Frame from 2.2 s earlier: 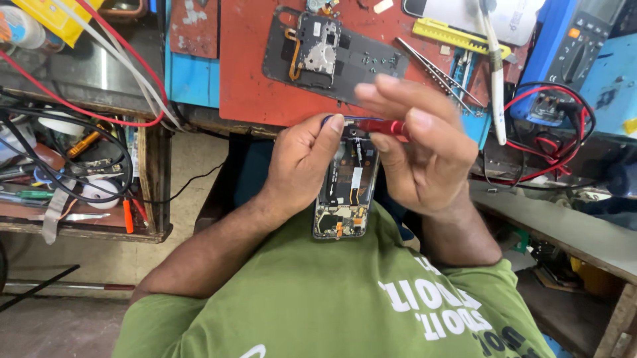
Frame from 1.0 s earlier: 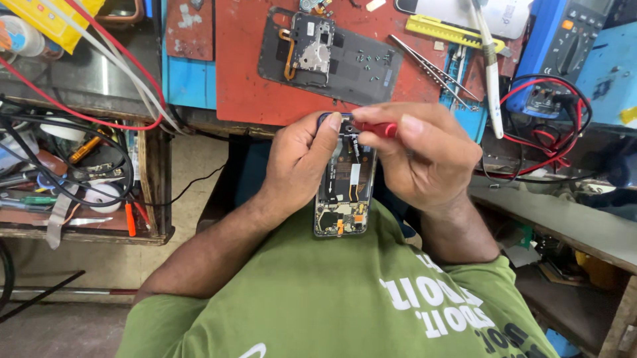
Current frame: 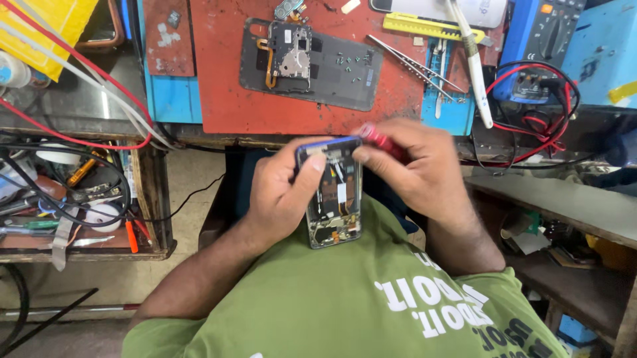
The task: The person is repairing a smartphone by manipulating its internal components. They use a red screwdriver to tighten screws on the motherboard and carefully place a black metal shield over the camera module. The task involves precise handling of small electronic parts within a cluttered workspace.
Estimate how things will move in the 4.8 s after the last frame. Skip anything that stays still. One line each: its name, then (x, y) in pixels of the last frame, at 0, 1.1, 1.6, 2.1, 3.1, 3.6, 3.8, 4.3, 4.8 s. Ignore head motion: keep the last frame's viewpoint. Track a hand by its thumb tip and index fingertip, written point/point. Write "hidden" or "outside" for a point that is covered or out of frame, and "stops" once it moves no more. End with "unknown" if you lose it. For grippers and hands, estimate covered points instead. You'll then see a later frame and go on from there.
opened smartphone: (331, 192) (332, 165) (330, 163) (329, 165) (329, 166) stops
red screwdriver: (383, 142) (433, 82) (400, 79) (398, 80) (353, 102) (354, 99) (349, 102) (352, 102) (414, 77)
left hand: (318, 159)/(333, 148) (309, 129)/(326, 118) (309, 130)/(325, 118) (310, 130)/(325, 119) (309, 125)/(325, 116) (307, 126)/(323, 119) (307, 125)/(323, 119) (306, 124)/(322, 119) (300, 127)/(318, 117)
right hand: (368, 146)/(370, 134) (397, 95)/(510, 38) (367, 90)/(455, 38) (365, 94)/(452, 44) (342, 110)/(374, 72) (337, 107)/(368, 62) (343, 107)/(363, 62) (345, 110)/(372, 64) (396, 96)/(469, 11)

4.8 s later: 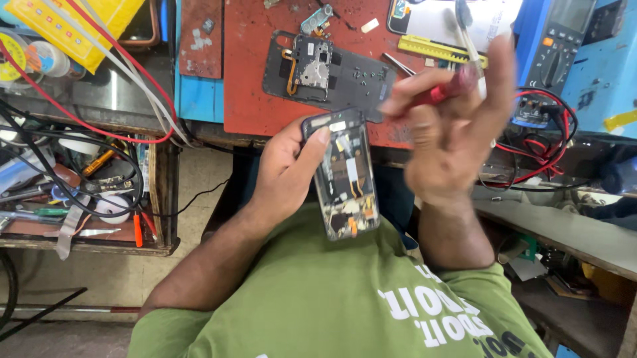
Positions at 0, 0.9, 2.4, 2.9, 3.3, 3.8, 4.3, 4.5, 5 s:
opened smartphone: (342, 174) (306, 154) (310, 111) stops
red screwdriver: (436, 94) (390, 86) (464, 79) (408, 42) (430, 49) (428, 63) (428, 66) (423, 70) (383, 70)
gray phone back cover with metal shield: (329, 74) (323, 43) (316, 37) stops
left hand: (322, 134)/(339, 127) (268, 99)/(299, 89) (310, 152)/(328, 96) (322, 151)/(322, 105) stops
right hand: (419, 110)/(486, 42) (363, 95)/(402, 44) (455, 71)/(457, 65) (383, 54)/(440, 6) (398, 61)/(481, 29) (398, 72)/(483, 32) (398, 77)/(482, 38) (394, 80)/(473, 48) (364, 77)/(394, 26)

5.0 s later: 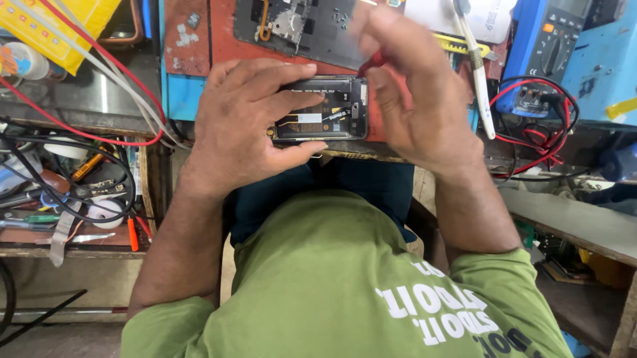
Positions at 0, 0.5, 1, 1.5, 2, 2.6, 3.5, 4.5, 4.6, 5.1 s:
red screwdriver: (376, 61) (386, 56) (387, 60) (385, 66) (381, 69) (419, 5) (435, 56) (426, 71) (404, 75) (396, 65)
right hand: (357, 68)/(386, 12) (373, 65)/(398, 16) (366, 75)/(393, 19) (360, 79)/(393, 22) (354, 82)/(382, 28) (388, 23)/outside (411, 59)/(497, 7) (391, 79)/(472, 35) (382, 88)/(439, 41) (371, 77)/(403, 23)

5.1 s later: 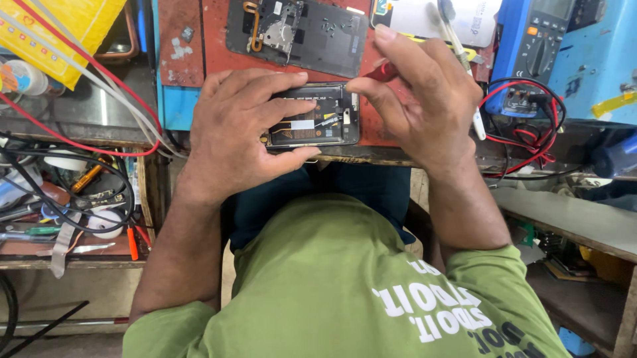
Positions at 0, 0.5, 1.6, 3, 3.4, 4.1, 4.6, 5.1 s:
red screwdriver: (381, 72) (382, 69) (389, 72) (411, 70) (411, 86) (404, 97) (402, 99) (402, 104)
left hand: (308, 153)/(307, 107) (307, 154)/(305, 106) (307, 154)/(303, 108) (317, 140)/(304, 96) (336, 150)/(324, 112) (336, 151)/(326, 113) (337, 149)/(336, 115) (337, 150)/(332, 116)
right hand: (358, 84)/(385, 33) (364, 75)/(390, 21) (365, 90)/(396, 36) (394, 79)/(467, 28) (390, 95)/(460, 57) (383, 105)/(441, 73) (379, 105)/(436, 72) (382, 110)/(441, 80)

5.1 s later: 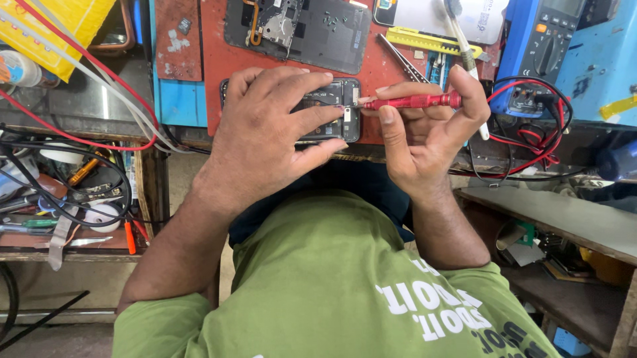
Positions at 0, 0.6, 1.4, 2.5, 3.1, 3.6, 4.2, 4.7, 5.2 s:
red screwdriver: (408, 102) (402, 112) (373, 92) (371, 92) (379, 98) outside (444, 46) (418, 112) (416, 114)
left hand: (340, 149)/(335, 114) (339, 149)/(334, 114) (311, 152)/(309, 116) (312, 145)/(308, 114) (311, 147)/(309, 114) (309, 148)/(307, 116) (311, 146)/(308, 115) (328, 143)/(319, 114) (347, 128)/(345, 118)
right hand: (387, 108)/(451, 78) (380, 114)/(439, 88) (348, 106)/(368, 52) (365, 109)/(380, 50) (355, 111)/(389, 56) (401, 3)/outside (414, 56)/(521, 19) (389, 121)/(478, 89) (386, 122)/(475, 84)

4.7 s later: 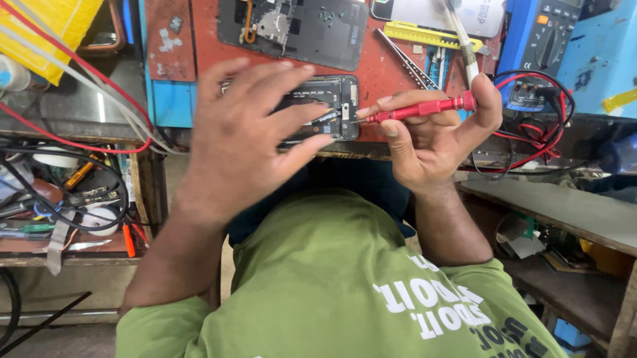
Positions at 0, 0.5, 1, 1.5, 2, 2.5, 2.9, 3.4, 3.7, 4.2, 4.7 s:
red screwdriver: (416, 109) (414, 112) (416, 112) (414, 116) (427, 108) (423, 102) (412, 113) (387, 121) (379, 113) (383, 120) (386, 122)
left hand: (325, 142)/(315, 113) (343, 127)/(341, 117) (344, 128)/(339, 120) (342, 124)/(338, 118) (326, 152)/(321, 103) (325, 139)/(318, 96) (324, 138)/(313, 102) (322, 140)/(316, 100) (305, 140)/(297, 92) (295, 140)/(258, 54) (297, 135)/(267, 57)
right hand: (386, 119)/(477, 85) (383, 120)/(474, 80) (383, 120)/(476, 83) (378, 122)/(465, 95) (396, 113)/(494, 88) (392, 110)/(481, 82) (380, 116)/(456, 89) (366, 127)/(422, 97) (363, 124)/(406, 90) (376, 121)/(399, 86) (368, 125)/(401, 97)

